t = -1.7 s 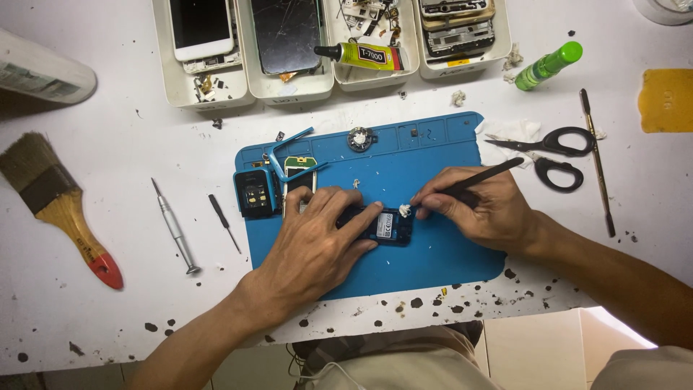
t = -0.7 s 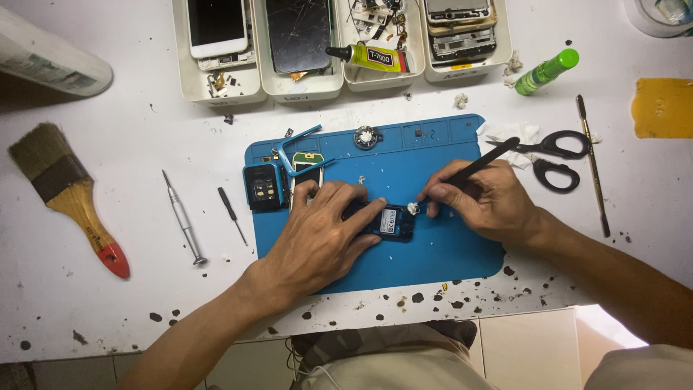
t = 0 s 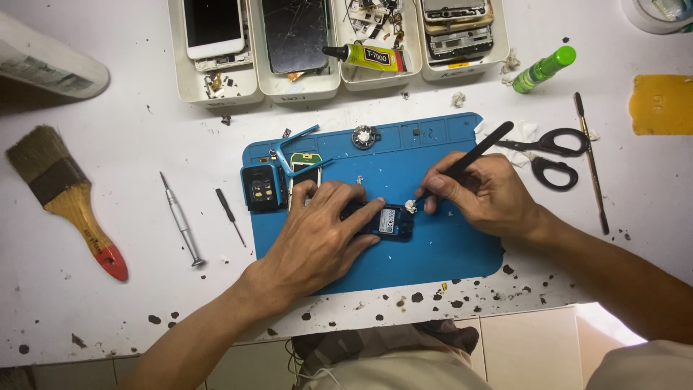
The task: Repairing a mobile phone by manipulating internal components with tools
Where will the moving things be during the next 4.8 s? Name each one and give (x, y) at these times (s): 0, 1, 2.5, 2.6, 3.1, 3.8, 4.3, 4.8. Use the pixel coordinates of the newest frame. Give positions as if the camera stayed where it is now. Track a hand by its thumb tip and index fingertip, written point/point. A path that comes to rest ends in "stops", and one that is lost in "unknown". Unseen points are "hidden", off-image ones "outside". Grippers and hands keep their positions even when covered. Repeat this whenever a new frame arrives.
black tweezers: (465, 161) (483, 178) (466, 201) (460, 176) (460, 172) (467, 180) (468, 190) (454, 163)
small white tissue wad: (410, 206) (426, 210) (399, 207) (400, 206) (402, 209) stops
left hand: (376, 239)/(381, 202) (379, 234)/(373, 198) (377, 233)/(372, 199) (377, 232)/(373, 199) (373, 231)/(391, 207) (366, 232)/(392, 212) (368, 232)/(391, 211) (378, 232)/(378, 201)
right hand: (429, 183)/(419, 190) (445, 195)/(427, 199) (421, 202)/(410, 204) (423, 187)/(414, 193) (423, 185)/(415, 190) (425, 190)/(416, 192) (427, 197)/(418, 197) (422, 181)/(413, 192)

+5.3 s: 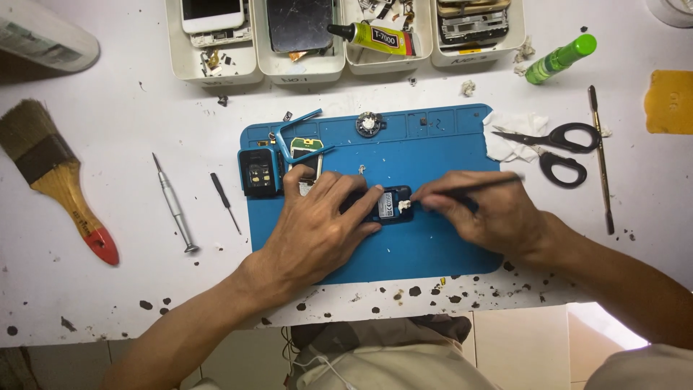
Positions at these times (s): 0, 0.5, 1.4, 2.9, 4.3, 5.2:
black tweezers: (467, 188) (465, 204) (439, 254) (455, 199) (469, 214) (538, 148)
small white tissue wad: (404, 205) (403, 205) (405, 207) (406, 207) (410, 199) (444, 184)
left hand: (378, 224)/(378, 194) (377, 222)/(379, 192) (378, 223)/(382, 192) (379, 225)/(381, 192) (376, 223)/(378, 192) (388, 233)/(371, 193)
right hand: (425, 193)/(419, 196) (418, 202)/(412, 203) (413, 235)/(408, 228) (418, 204)/(414, 203) (429, 206)/(418, 209) (489, 160)/(470, 168)

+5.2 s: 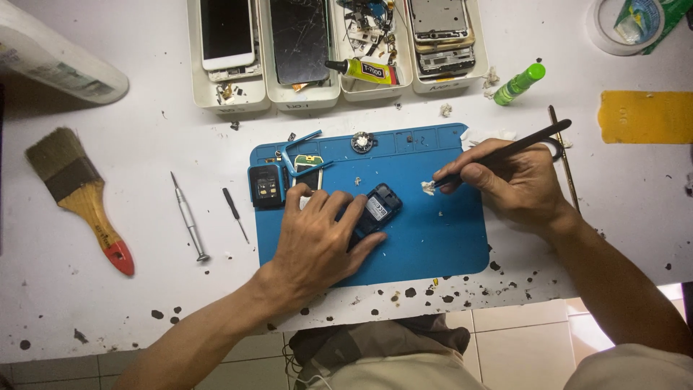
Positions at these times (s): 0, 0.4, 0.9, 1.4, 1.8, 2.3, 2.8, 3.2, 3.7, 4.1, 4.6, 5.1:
black tweezers: (501, 153) (508, 170) (484, 201) (476, 225) (487, 262) (513, 271) (521, 257) (477, 273) (469, 276) (431, 284) (424, 278) (430, 282)
small white tissue wad: (428, 187) (431, 188) (415, 201) (414, 215) (415, 246) hidden hidden hidden hidden (354, 279) (365, 276) (374, 277)
left hand: (383, 236)/(366, 200) (302, 230)/(314, 204) (329, 285)/(313, 265) (382, 258)/(377, 241) (409, 271)/(404, 245) (370, 293)/(373, 281) (370, 298)/(366, 292) (362, 289)/(363, 278) (363, 292)/(357, 288) (341, 276)/(358, 271) (366, 281)/(367, 270) (375, 282)/(374, 273)
right hand: (463, 164)/(449, 173) (471, 188)/(452, 181) (449, 213)/(439, 198) (465, 229)/(446, 216) (478, 265)/(463, 253) (522, 277)/(509, 268) (515, 269)/(526, 252) (478, 277)/(471, 261) (476, 282)/(461, 267) (418, 290)/(415, 271) (413, 288)/(407, 270) (413, 291)/(414, 263)

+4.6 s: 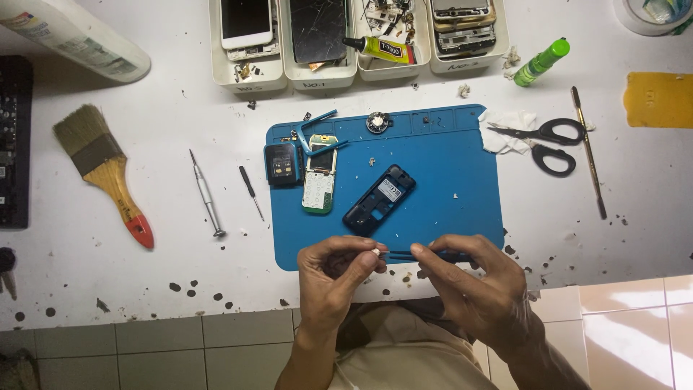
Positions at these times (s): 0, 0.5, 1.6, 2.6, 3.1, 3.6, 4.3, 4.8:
black tweezers: (435, 256) (440, 260) (460, 198) (455, 194) stops
small white tissue wad: (376, 251) (384, 254) (415, 183) (410, 176) stops
left hand: (376, 256)/(378, 246) (386, 258)/(385, 249) (385, 226)/(382, 203) stops
right hand: (423, 266)/(418, 246) (424, 269)/(425, 241) (454, 209)/(449, 188) (447, 202)/(443, 184) (446, 201)/(440, 183) (442, 205)/(438, 187) (446, 199)/(440, 183) (450, 200)/(442, 186)

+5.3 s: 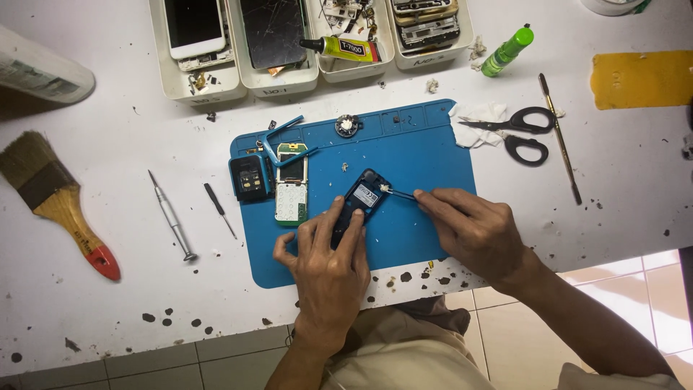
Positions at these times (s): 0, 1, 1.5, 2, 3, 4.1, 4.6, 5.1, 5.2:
black tweezers: (433, 202) (435, 198) (437, 199) (438, 202) (437, 205) (437, 197) (443, 190) (433, 195) (434, 196)
small white tissue wad: (384, 187) (390, 179) (392, 183) (391, 188) (388, 195) (392, 187) (396, 180) (385, 177) (387, 178)
right hand: (424, 211)/(418, 195) (429, 202)/(422, 187) (433, 205)/(425, 190) (432, 211)/(426, 197) (427, 210)/(419, 194) (429, 206)/(425, 190) (435, 200)/(431, 181) (426, 206)/(416, 187) (429, 211)/(421, 190)

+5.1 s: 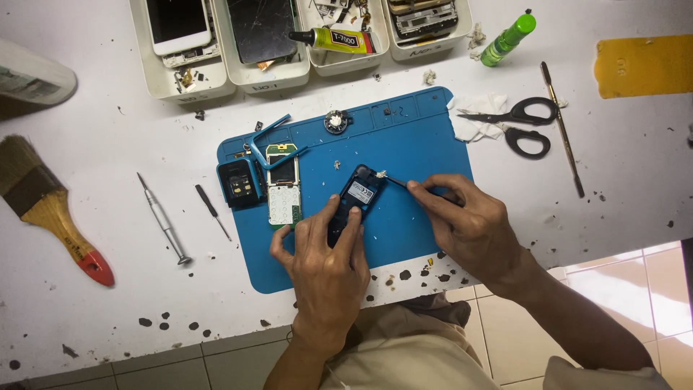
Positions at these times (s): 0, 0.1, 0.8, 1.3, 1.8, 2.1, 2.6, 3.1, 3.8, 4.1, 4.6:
black tweezers: (431, 192) (432, 193) (441, 209) (461, 208) (454, 218) (444, 198) (433, 191) (432, 192) (453, 204) (442, 199) (438, 192)
small white tissue wad: (381, 174) (383, 175) (391, 191) (403, 210) (403, 210) (394, 188) (384, 173) (384, 174) (392, 187) (392, 186) (387, 178)
right hand: (424, 203)/(413, 184) (427, 208)/(419, 187) (439, 215)/(428, 195) (460, 227)/(448, 191) (452, 235)/(433, 207) (442, 204)/(427, 187) (429, 197)/(417, 179) (427, 198)/(417, 180) (446, 218)/(439, 189) (433, 212)/(421, 182) (431, 199)/(420, 180)

